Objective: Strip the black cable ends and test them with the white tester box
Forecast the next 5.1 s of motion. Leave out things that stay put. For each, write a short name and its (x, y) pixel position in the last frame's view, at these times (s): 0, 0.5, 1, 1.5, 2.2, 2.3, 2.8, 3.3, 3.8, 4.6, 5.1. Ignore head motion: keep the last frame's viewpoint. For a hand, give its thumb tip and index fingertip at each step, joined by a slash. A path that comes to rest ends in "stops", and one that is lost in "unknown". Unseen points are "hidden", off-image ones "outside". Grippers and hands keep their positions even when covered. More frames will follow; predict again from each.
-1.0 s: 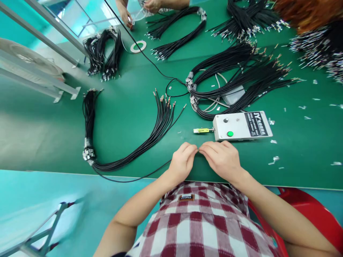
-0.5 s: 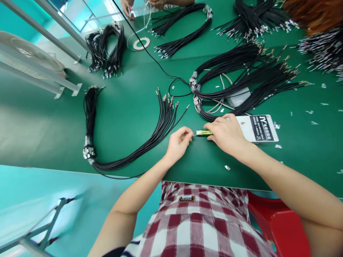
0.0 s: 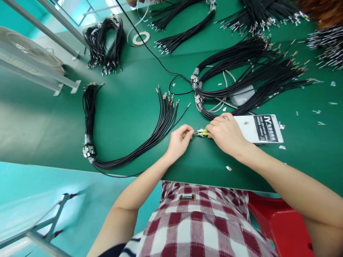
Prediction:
black cable: (137, 174) (138, 173) (134, 174) (128, 184) (124, 179) stops
black cable: hidden hidden hidden hidden (144, 153) (142, 156) (147, 158) (146, 158) (149, 157) stops
left hand: (195, 131)/(193, 134) (196, 131)/(196, 135) (197, 131)/(197, 134) (188, 133)/(185, 133) (181, 125)/(181, 127) (184, 135)/(185, 135) (192, 154)/(196, 154) (204, 159)/(206, 148) (211, 158)/(214, 160) (211, 157)/(204, 159) (211, 158)/(202, 161)
right hand: (211, 130)/(212, 134) (212, 129)/(212, 134) (248, 149)/(244, 149) (234, 157)/(233, 155) (220, 163)/(215, 157) (214, 168)/(207, 153) (200, 158)/(196, 152) (203, 159)/(202, 153) (218, 166)/(215, 163) (212, 156)/(210, 152) (212, 158)/(208, 158)

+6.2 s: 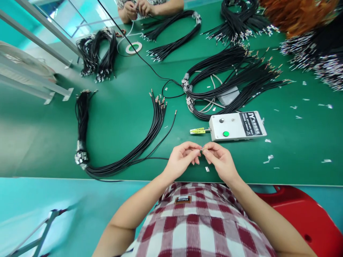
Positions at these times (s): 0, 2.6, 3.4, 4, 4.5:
black cable: (145, 158) (162, 154) (140, 158) (143, 157) (139, 162)
left hand: (203, 150)/(202, 150) (208, 149)/(209, 148) (191, 156)/(194, 158) (188, 157)/(192, 156) (186, 155)/(192, 158)

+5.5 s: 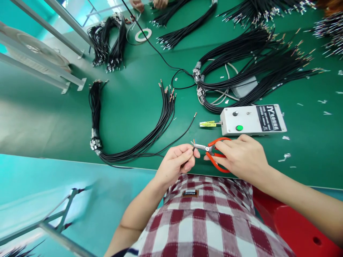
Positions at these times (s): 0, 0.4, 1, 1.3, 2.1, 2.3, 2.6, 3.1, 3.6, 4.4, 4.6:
red-handled scissors: (214, 152) (214, 151) (209, 150) (229, 155) (317, 135) stops
black cable: (150, 154) (150, 155) (148, 157) (148, 156) (157, 152) (156, 154) (157, 153) (154, 149) stops
left hand: (195, 148)/(198, 157) (193, 148)/(196, 156) (193, 148)/(193, 157) (193, 147)/(194, 153) (209, 148)/(209, 150) (211, 148)/(212, 142) (221, 145)/(217, 146) (206, 141)/(206, 145) (194, 127)/(194, 131) (197, 123)/(198, 127) (195, 123)/(197, 126)
right hand: (208, 152)/(222, 151) (207, 152)/(222, 153) (204, 152)/(216, 148) (221, 153)/(229, 154) (213, 149)/(212, 144) (211, 146)/(211, 149) (214, 147)/(213, 151) (210, 145)/(211, 140) (211, 125)/(214, 121) (210, 125)/(214, 124) (223, 124)/(222, 117)

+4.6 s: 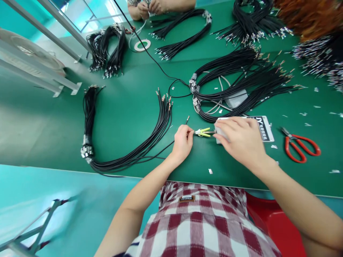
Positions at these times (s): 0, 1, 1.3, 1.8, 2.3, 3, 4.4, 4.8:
black cable: (147, 158) (147, 157) (149, 157) (148, 158) (148, 171) stops
black cable: (158, 153) (158, 153) (158, 153) (158, 153) (158, 153) (151, 168) (155, 170) (154, 172)
left hand: (190, 131)/(192, 135) (193, 132)/(194, 137) (192, 132)/(194, 136) (189, 133)/(190, 136) (202, 155)/(202, 156) (200, 148)/(202, 150) (201, 155)/(201, 159) (202, 156)/(199, 158)
right hand: (216, 134)/(215, 127) (207, 130)/(207, 134) (212, 135)/(211, 128) (236, 148)/(232, 148) (225, 159)/(221, 158) (198, 195)/(195, 193) (210, 153)/(206, 153) (207, 155)/(204, 157)

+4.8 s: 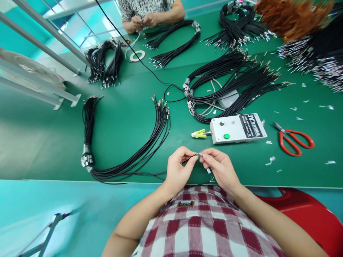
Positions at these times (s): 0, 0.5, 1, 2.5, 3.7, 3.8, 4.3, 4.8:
black cable: (153, 174) (153, 175) (153, 175) (148, 172) (162, 184) (162, 184) hidden hidden
black cable: hidden hidden (143, 163) (143, 163) (143, 163) (140, 165) (141, 173) (145, 175)
left hand: (198, 155)/(196, 158) (200, 156)/(195, 158) (201, 150)/(198, 153) (191, 133)/(189, 137) (172, 136)/(172, 134) (167, 131)/(168, 131) (199, 148)/(203, 147) (201, 162)/(204, 160)
right hand: (202, 154)/(200, 156) (199, 153)/(198, 154) (198, 154)/(199, 157) (203, 131)/(205, 136) (213, 165)/(207, 162) (204, 170)/(197, 165) (204, 167)/(201, 165) (210, 155)/(206, 155)

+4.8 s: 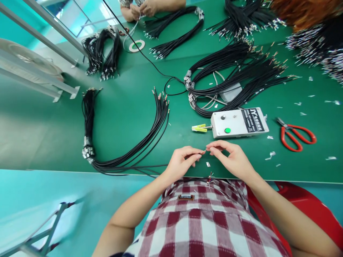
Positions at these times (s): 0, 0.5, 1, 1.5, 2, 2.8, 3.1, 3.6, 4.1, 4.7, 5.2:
left hand: (201, 155)/(204, 153) (204, 154)/(199, 155) (199, 151)/(198, 153) (198, 151)/(200, 155) (206, 148)/(206, 150) (197, 147)/(200, 150) (195, 146)/(197, 149) (193, 145)/(195, 149) (187, 130)/(187, 135) stops
right hand: (210, 148)/(206, 149) (208, 147)/(204, 148) (202, 155)/(203, 153) (203, 150)/(205, 152) (201, 152)/(203, 153) (202, 146)/(201, 148) (199, 145)/(201, 146) (198, 143)/(199, 145) (205, 124)/(206, 129) (203, 127)/(204, 128) (233, 140)/(230, 141)

